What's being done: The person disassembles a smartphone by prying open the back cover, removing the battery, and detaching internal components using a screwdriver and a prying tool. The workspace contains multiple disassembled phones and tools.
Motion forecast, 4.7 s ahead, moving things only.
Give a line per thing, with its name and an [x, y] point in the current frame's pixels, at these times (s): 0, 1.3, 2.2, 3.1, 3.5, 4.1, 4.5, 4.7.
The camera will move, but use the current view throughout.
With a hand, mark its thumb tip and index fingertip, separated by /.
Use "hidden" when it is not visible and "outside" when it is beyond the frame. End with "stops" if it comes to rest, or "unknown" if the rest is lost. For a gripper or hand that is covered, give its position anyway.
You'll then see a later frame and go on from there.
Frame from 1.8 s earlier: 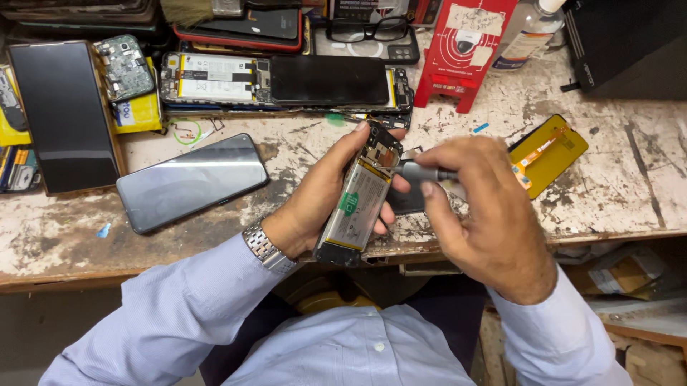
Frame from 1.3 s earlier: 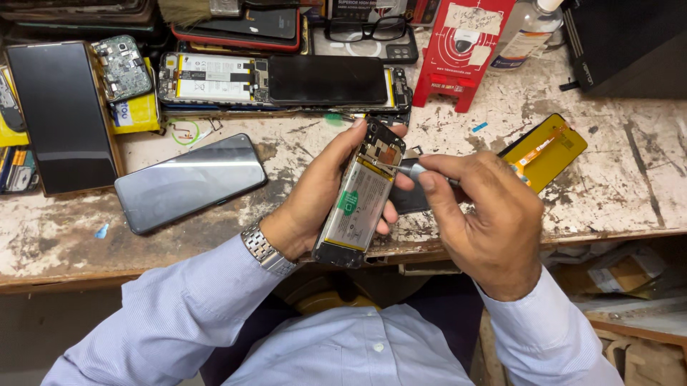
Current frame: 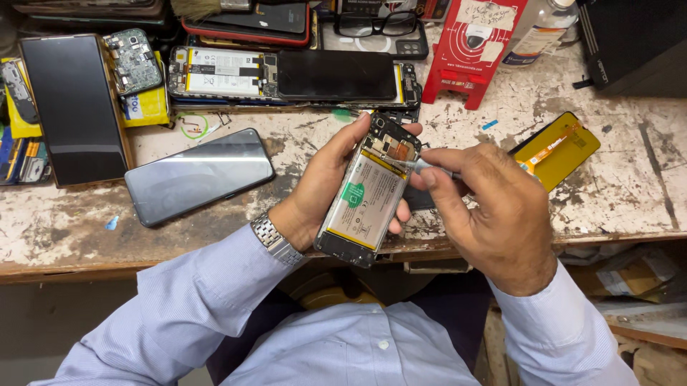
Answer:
opened smartphone chassis: [368, 191] [367, 189] [369, 190] [367, 186] [369, 186] [369, 211] stops
phone battery with green pull tab: [365, 200] [364, 199] [366, 201] [364, 196] [365, 196] [367, 220] stops
silver precision screwdriver: [434, 169] [429, 167] [432, 172] [440, 165] [439, 165] [437, 195] [442, 195] [433, 191]
left hand: [361, 115]/[424, 129] [361, 116]/[420, 125] [365, 121]/[418, 129] [366, 115]/[417, 125] [366, 116]/[415, 130] [374, 139]/[417, 181] [372, 138]/[423, 157] [376, 138]/[424, 145]
right hand: [430, 171]/[433, 155] [432, 173]/[434, 156] [429, 175]/[433, 147] [430, 175]/[447, 141] [437, 179]/[435, 166] [446, 205]/[439, 189] [446, 200]/[455, 184] [431, 196]/[439, 180]

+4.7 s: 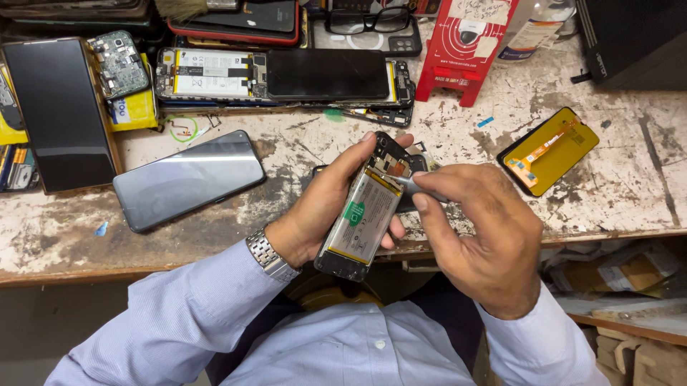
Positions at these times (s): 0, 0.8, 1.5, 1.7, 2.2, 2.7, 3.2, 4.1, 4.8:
silver precision screwdriver: [423, 190] [420, 184] [420, 176] [423, 179] [426, 175] [426, 170] [427, 180] [485, 185] [434, 213]
left hand: [366, 136]/[416, 141] [368, 136]/[415, 142] [362, 138]/[409, 140] [361, 137]/[408, 139] [362, 133]/[408, 134] [357, 132]/[405, 133] [353, 129]/[404, 176] [339, 138]/[408, 170] [331, 140]/[404, 160]
right hand: [421, 195]/[428, 179] [414, 196]/[419, 173] [410, 183]/[417, 159] [412, 188]/[412, 166] [418, 183]/[429, 157] [421, 180]/[430, 151] [427, 186]/[436, 171] [484, 188]/[497, 175] [427, 220]/[442, 212]

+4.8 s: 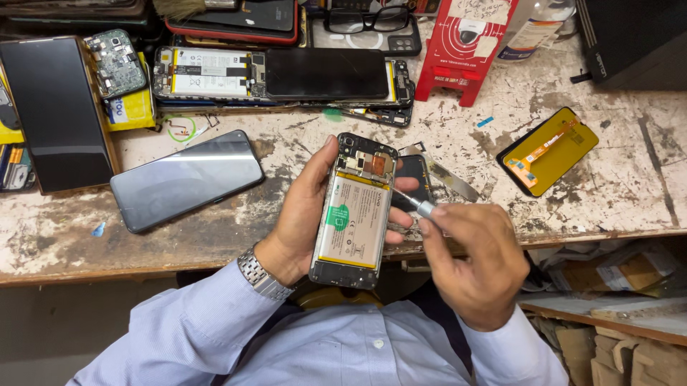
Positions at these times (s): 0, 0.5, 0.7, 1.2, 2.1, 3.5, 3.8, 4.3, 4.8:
opened smartphone chassis: [353, 211] [353, 209] [355, 210] [358, 213] [353, 227] [350, 220] [347, 236] [340, 210] [340, 201]
phone battery with green pull tab: [352, 220] [353, 218] [355, 219] [358, 224] [352, 240] [348, 233] [344, 250] [339, 223] [340, 216]
silver precision screwdriver: [432, 212] [427, 216] [429, 214] [427, 206] [431, 206] [397, 215] [401, 209] [481, 134] [461, 152]
small metal bracket: [371, 176] [372, 176] [375, 176] [376, 177] [378, 197] hidden hidden [385, 189] [385, 189]
left hand: [329, 139]/[402, 159] [326, 136]/[398, 159] [328, 139]/[401, 160] [360, 161]/[404, 175] [362, 188]/[390, 197] [318, 154]/[388, 180] [336, 169]/[388, 211] [302, 137]/[387, 168] [297, 132]/[377, 146]
right hand: [425, 220]/[439, 212] [418, 224]/[431, 222] [416, 223]/[428, 220] [420, 216]/[438, 211] [396, 202]/[400, 189] [384, 213]/[379, 190] [394, 221]/[391, 203] [461, 146]/[472, 131] [442, 152]/[447, 136]

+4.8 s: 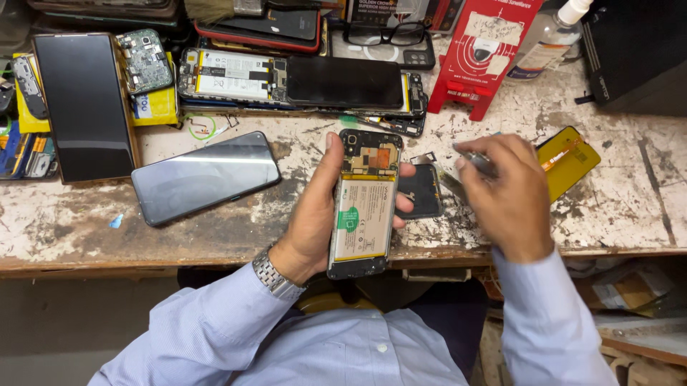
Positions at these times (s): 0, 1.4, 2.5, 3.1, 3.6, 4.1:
opened smartphone chassis: [364, 204] [370, 182] [370, 179] [378, 172] [385, 163] [384, 170]
phone battery with green pull tab: [363, 218] [373, 197] [375, 194] [383, 185] [389, 176] [389, 179]
left hand: [327, 136]/[401, 152] [319, 141]/[397, 137] [323, 144]/[400, 132] [344, 163]/[391, 115] [346, 159]/[393, 107] [355, 157]/[396, 106]
right hand: [460, 162]/[465, 147] [368, 229]/[375, 197] [369, 225]/[378, 204] [378, 220]/[385, 205] [375, 219]/[390, 193] [385, 202]/[393, 191]

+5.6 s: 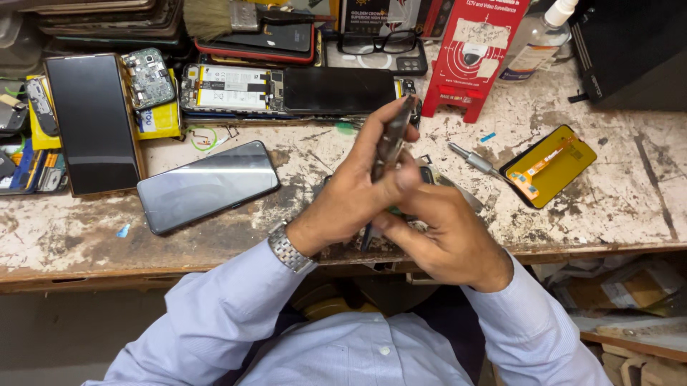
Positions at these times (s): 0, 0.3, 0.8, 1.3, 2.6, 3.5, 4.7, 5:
opened smartphone chassis: [386, 172] [392, 181] [390, 182] [393, 183] [379, 180] [367, 183] [355, 176] [356, 176]
phone battery with green pull tab: hidden [395, 192] [392, 202] [394, 208] [413, 217] [419, 198] [465, 172] [486, 167]
left hand: [407, 175]/[408, 103] [412, 196]/[414, 147] [412, 208]/[425, 156] [410, 216]/[429, 160] [377, 202]/[435, 179] [382, 182]/[393, 162] [372, 165]/[367, 128] [379, 172]/[363, 114]
right hand: [381, 226]/[378, 209] [388, 223]/[390, 219] [393, 230]/[386, 225] [396, 237]/[389, 234] [430, 241]/[416, 250] [418, 188]/[430, 170] [477, 160]/[472, 148] [497, 165]/[499, 139]

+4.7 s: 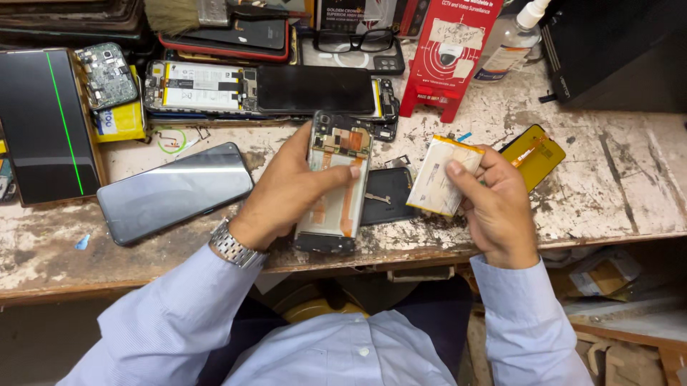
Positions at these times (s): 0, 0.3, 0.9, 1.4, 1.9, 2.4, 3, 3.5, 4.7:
opened smartphone chassis: [334, 183] [335, 182] [350, 181] stops
phone battery with green pull tab: [444, 176] [465, 171] [437, 187] [430, 201] [427, 213] [463, 236] [465, 231] [462, 227] [462, 227]
left hand: [351, 171]/[346, 133] [359, 177]/[342, 118] [413, 177]/[409, 153] [424, 192]/[418, 187] [424, 197]/[423, 194] [410, 231]/[417, 192] [431, 241]/[440, 206] [447, 277]/[443, 218] [442, 254]/[439, 218]
right hand: [455, 164]/[451, 153] [475, 169]/[477, 144] [447, 189]/[449, 172] [440, 185]/[438, 179] [436, 200]/[438, 192] [465, 258]/[462, 246] [464, 220]/[454, 204] [479, 237]/[479, 215] [448, 257]/[459, 227]

